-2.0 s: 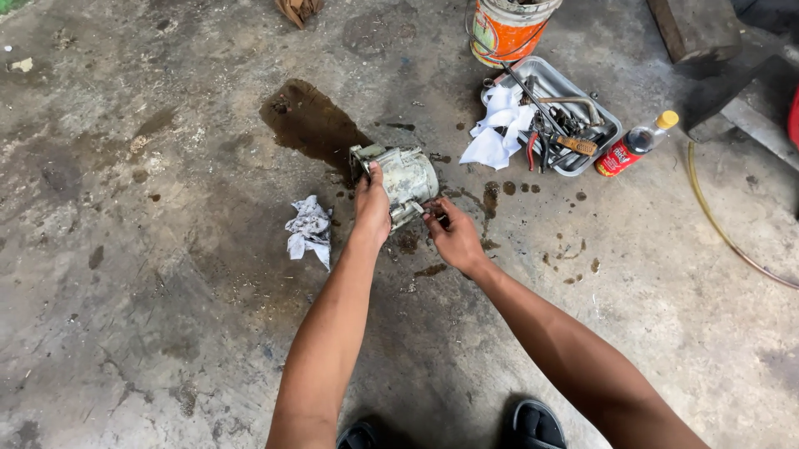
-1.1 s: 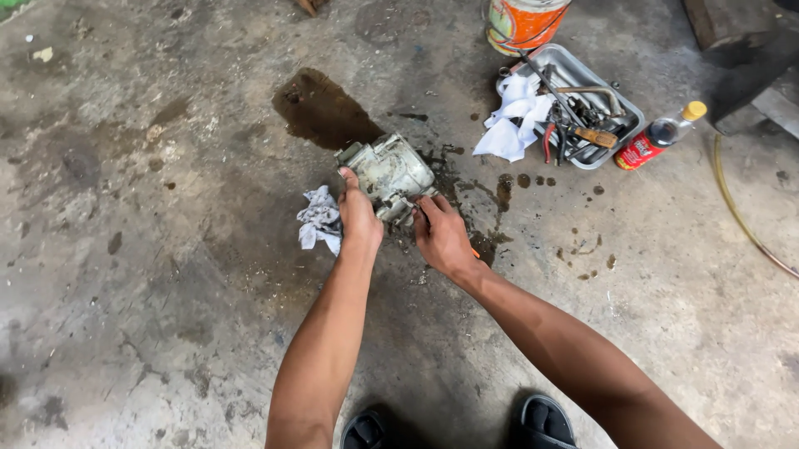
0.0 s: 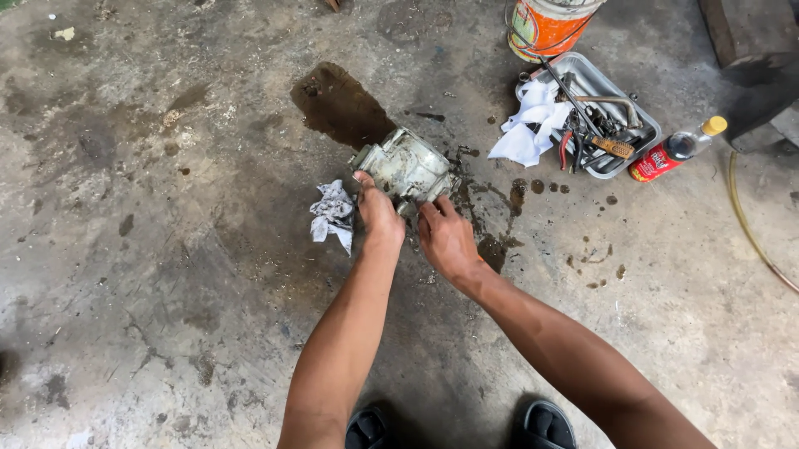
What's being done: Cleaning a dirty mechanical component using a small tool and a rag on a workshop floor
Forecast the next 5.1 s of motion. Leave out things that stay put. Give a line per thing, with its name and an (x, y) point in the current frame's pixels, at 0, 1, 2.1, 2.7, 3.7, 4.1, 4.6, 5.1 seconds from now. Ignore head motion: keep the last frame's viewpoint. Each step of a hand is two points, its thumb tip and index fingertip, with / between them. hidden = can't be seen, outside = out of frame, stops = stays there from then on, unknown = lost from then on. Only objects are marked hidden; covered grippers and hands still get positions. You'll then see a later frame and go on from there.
small orange-handled scraping tool: hidden (437, 221) hidden hidden hidden (453, 235) (445, 223) (438, 211)

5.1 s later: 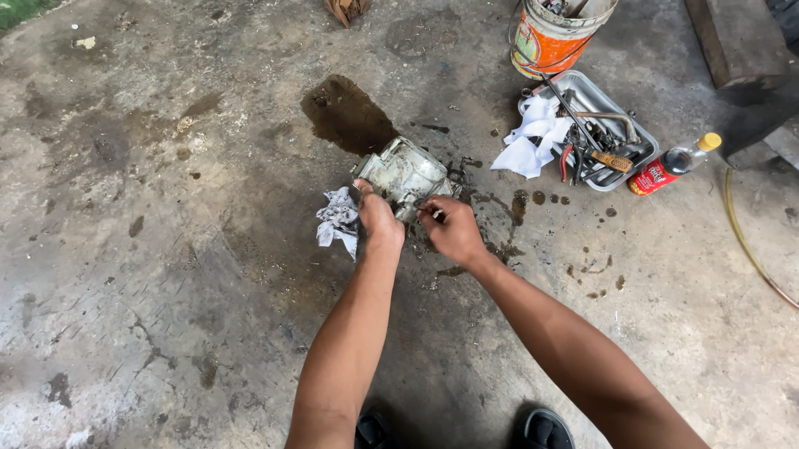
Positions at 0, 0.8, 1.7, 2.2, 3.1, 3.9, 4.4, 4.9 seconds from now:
grey metal housing: (406, 180) (403, 177) (400, 178) (402, 180) (413, 203) (419, 208) (423, 203) (426, 203)
small orange-handled scraping tool: (441, 217) (453, 233) (435, 210) (435, 214) (450, 174) (482, 212) (489, 215) (478, 187)
left hand: (360, 181)/(372, 194) (359, 175)/(374, 186) (356, 182)/(369, 192) (356, 182)/(370, 193) (417, 155)/(410, 173) (393, 196)/(366, 193) (381, 234)/(409, 242) (384, 206)/(416, 211)
right hand: (421, 213)/(417, 212) (417, 219)/(413, 210) (415, 213)/(411, 209) (415, 216)/(413, 213) (433, 180)/(446, 170) (434, 183)/(445, 160) (449, 171)/(454, 158) (452, 188)/(471, 178)

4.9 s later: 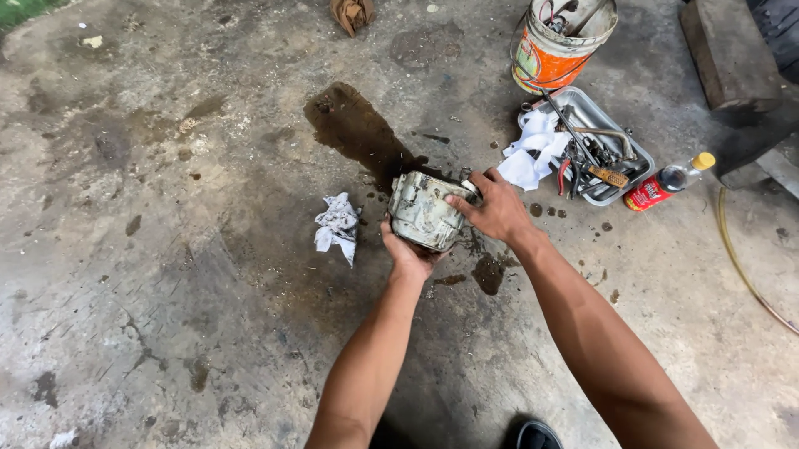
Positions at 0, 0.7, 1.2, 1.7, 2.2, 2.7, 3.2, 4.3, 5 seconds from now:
grey metal housing: (426, 211) (410, 218) (416, 215) (418, 214) (417, 216) (416, 214) (414, 219) (422, 225) (422, 226)
small orange-handled scraping tool: (477, 196) (484, 237) (481, 233) (484, 233) (479, 224) (475, 213) (494, 209) (503, 214) (504, 217)
left hand: (384, 212)/(415, 218) (427, 219)/(376, 244) (426, 209)/(407, 176) (429, 190)/(428, 174) (424, 173)/(409, 173) (403, 174)/(395, 195) (422, 174)/(407, 188) (436, 183)/(413, 187) (438, 183)/(414, 187)
right hand: (451, 197)/(470, 188) (453, 211)/(449, 214) (455, 199)/(452, 211) (459, 193)/(456, 205) (450, 188)/(450, 203) (464, 177)/(465, 176) (449, 208)/(443, 209) (454, 209)/(446, 204) (454, 213)/(450, 209)

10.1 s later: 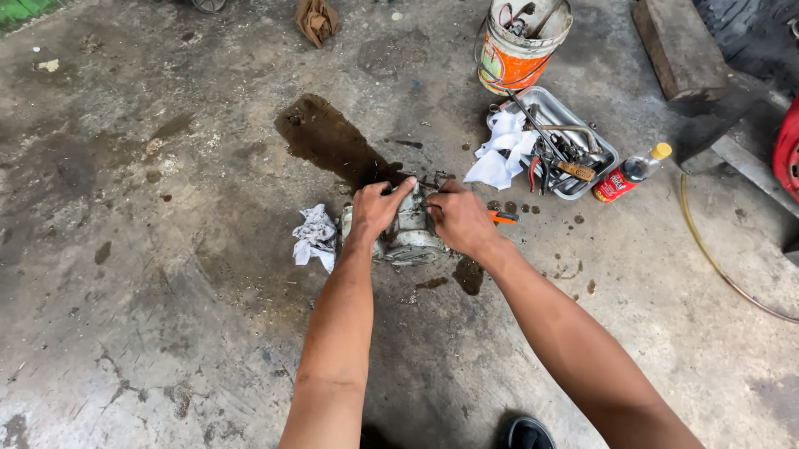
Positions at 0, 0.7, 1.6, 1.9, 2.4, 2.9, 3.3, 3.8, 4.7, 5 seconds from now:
grey metal housing: (403, 224) (402, 224) (398, 223) (397, 223) (387, 221) (402, 203) stops
small orange-handled scraping tool: (477, 211) (472, 218) (471, 227) (462, 221) (447, 210) (446, 217) (446, 222) (445, 230) (439, 225) (438, 223)
left hand: (413, 176)/(386, 185) (413, 176)/(387, 185) (421, 177)/(401, 198) (429, 189)/(402, 205) (399, 181)/(379, 202) (388, 179)/(375, 197) (384, 177)/(370, 198) (382, 182)/(372, 202) (376, 179)/(367, 200) (374, 180)/(371, 201)
right hand: (431, 211)/(426, 209) (427, 206)/(424, 203) (434, 203)/(441, 199) (436, 211)/(443, 210) (434, 201)/(438, 197) (420, 210)/(417, 204) (418, 219)/(407, 210) (418, 216)/(402, 208) (418, 220)/(395, 201) (413, 219)/(394, 201)

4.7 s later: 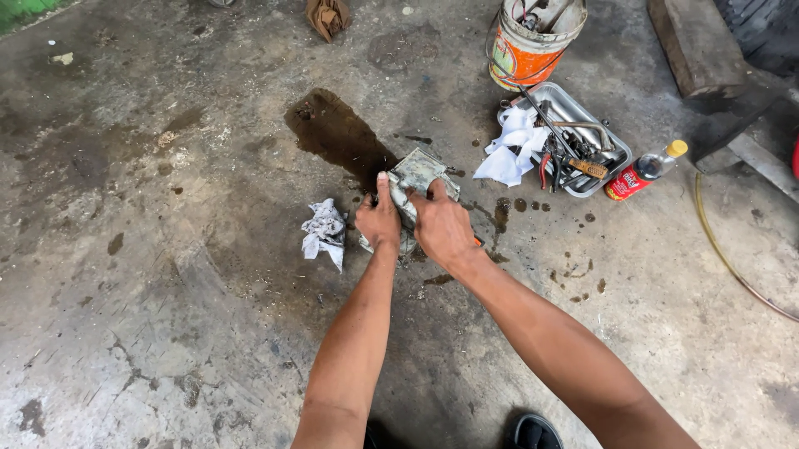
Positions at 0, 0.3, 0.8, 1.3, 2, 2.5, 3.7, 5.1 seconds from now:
small orange-handled scraping tool: (451, 222) (450, 220) (448, 220) (445, 219) (443, 221) (443, 218) (450, 223) (437, 193)
left hand: (388, 174)/(378, 195) (386, 176)/(381, 196) (385, 176)/(379, 197) (383, 176)/(380, 197) (382, 175)/(379, 196) (378, 171)/(373, 195) (372, 171)/(372, 195) (375, 194)/(384, 214)
right hand: (430, 216)/(406, 197) (425, 215)/(406, 197) (417, 213)/(401, 200) (418, 216)/(399, 198) (416, 215)/(399, 197) (421, 214)/(398, 198) (422, 215)/(406, 205) (426, 194)/(425, 182)

